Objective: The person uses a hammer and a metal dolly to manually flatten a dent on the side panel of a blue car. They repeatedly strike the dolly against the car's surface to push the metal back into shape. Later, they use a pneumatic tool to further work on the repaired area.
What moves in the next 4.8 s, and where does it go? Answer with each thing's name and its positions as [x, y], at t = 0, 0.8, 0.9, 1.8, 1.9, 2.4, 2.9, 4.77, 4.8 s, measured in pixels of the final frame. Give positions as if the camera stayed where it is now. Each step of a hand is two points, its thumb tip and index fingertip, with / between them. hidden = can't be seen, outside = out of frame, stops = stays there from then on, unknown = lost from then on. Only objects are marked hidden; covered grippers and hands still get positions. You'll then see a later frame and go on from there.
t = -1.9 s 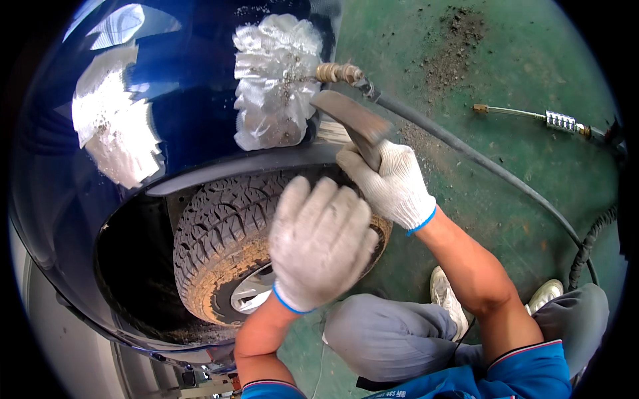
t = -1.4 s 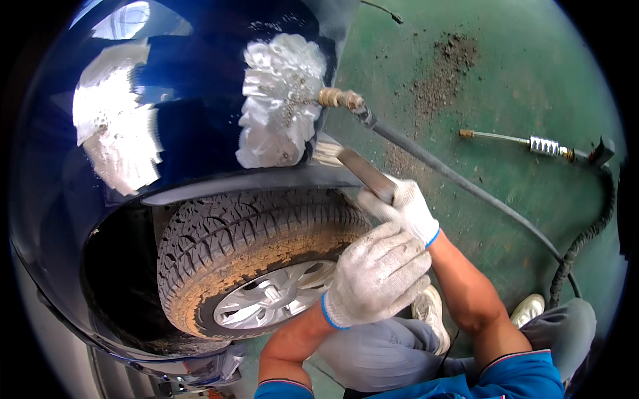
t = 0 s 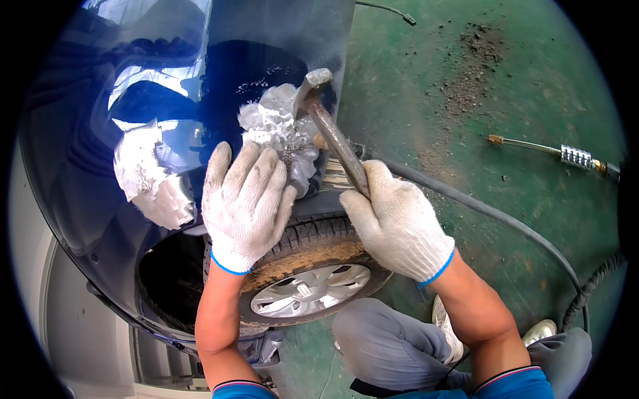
metal body hammer: [332, 136] [319, 144] [327, 134] [399, 120] [349, 143] [324, 160] [336, 161] [473, 196] [473, 196]
slide-hammer dent puller with brass tip: [561, 153] [561, 153] [561, 153] [561, 153] [561, 153] [561, 153] [561, 153] [570, 141] [575, 140]
left hand: [285, 189]/[281, 163] [285, 191]/[279, 174] [283, 190]/[278, 174] [304, 206]/[301, 187] [328, 235]/[323, 219] [427, 317]/[429, 305] [432, 319]/[433, 311] [546, 112]/[555, 120] [548, 107]/[559, 119]
right hand: [349, 194]/[361, 173] [341, 201]/[355, 187] [341, 200]/[355, 185] [396, 175]/[396, 173] [362, 196]/[366, 188] [341, 202]/[349, 191] [355, 204]/[360, 195] unknown

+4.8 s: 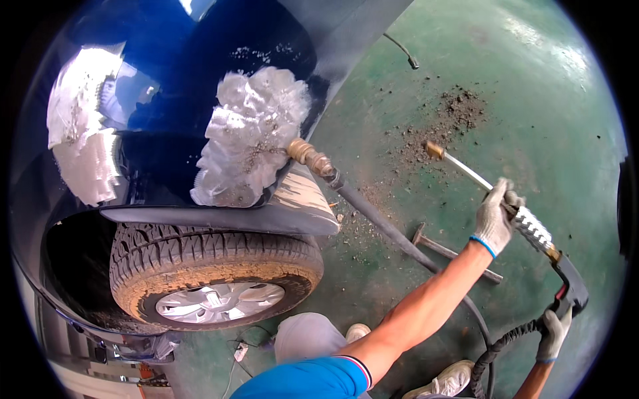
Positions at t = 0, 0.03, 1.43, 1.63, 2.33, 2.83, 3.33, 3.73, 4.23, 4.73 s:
slide-hammer dent puller with brass tip: [511, 208] [518, 209] [480, 193] [478, 198] [494, 209] [478, 188] [473, 183] [475, 173] [467, 166] [492, 182]
left hand: [499, 179]/[506, 189] [505, 178]/[513, 190] [472, 135]/[517, 161] [490, 147]/[518, 152] [540, 199]/[542, 190] [541, 178]/[545, 171] [538, 173]/[542, 166] [546, 165]/[549, 154] [516, 135]/[524, 128] [557, 179]/[554, 185]
right hand: [549, 309]/[555, 295] [555, 311]/[558, 297] [577, 316]/[570, 308] [578, 311]/[568, 298] [587, 306]/[574, 300] [585, 300]/[572, 298] [588, 296]/[573, 293] [596, 292]/[582, 288] [586, 276]/[574, 259] [594, 289]/[583, 275]

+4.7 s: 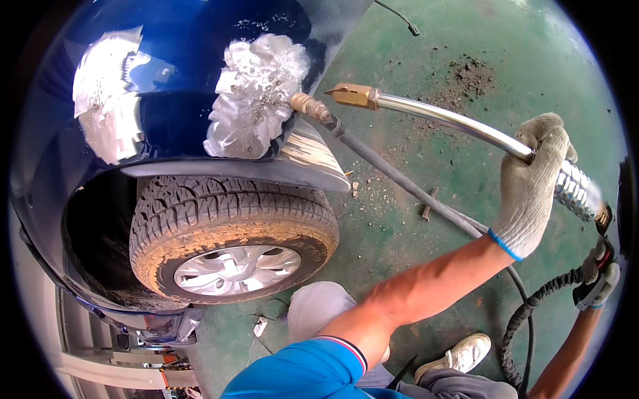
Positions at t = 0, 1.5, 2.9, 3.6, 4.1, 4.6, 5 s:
slide-hammer dent puller with brass tip: [501, 141] [465, 141] [473, 134] [471, 132] [493, 142] [470, 139] [463, 131]
left hand: [554, 123]/[554, 132] [453, 76]/[493, 84] [489, 87]/[500, 85] [420, 70]/[489, 93] [515, 85]/[532, 87] [460, 74]/[503, 70] [449, 65]/[490, 65]
right hand: [610, 267]/[600, 253] [604, 276]/[593, 258] [606, 294]/[598, 277] [608, 294]/[600, 282] [606, 279]/[595, 273] [603, 283]/[593, 281] [602, 290]/[592, 289]

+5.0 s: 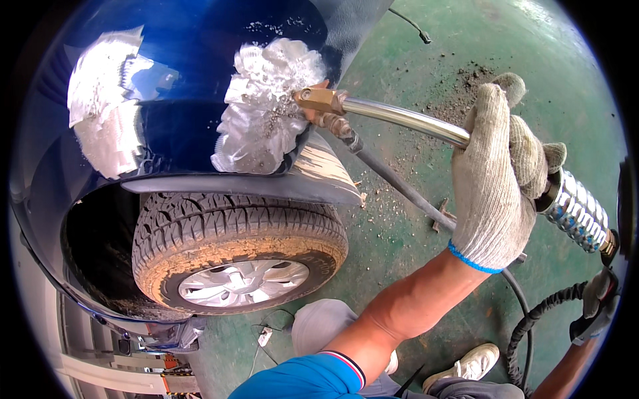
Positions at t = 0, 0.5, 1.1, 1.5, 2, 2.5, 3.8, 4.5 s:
slide-hammer dent puller with brass tip: [477, 145] [475, 142] [488, 147] [485, 138] [489, 132] [478, 150] [469, 167] [463, 161]
left hand: [474, 81]/[511, 80] [472, 79]/[508, 79] [446, 69]/[488, 81] [521, 104]/[532, 106] [441, 64]/[522, 115] [482, 92]/[512, 111] [477, 112]/[506, 125] [472, 105]/[501, 117]

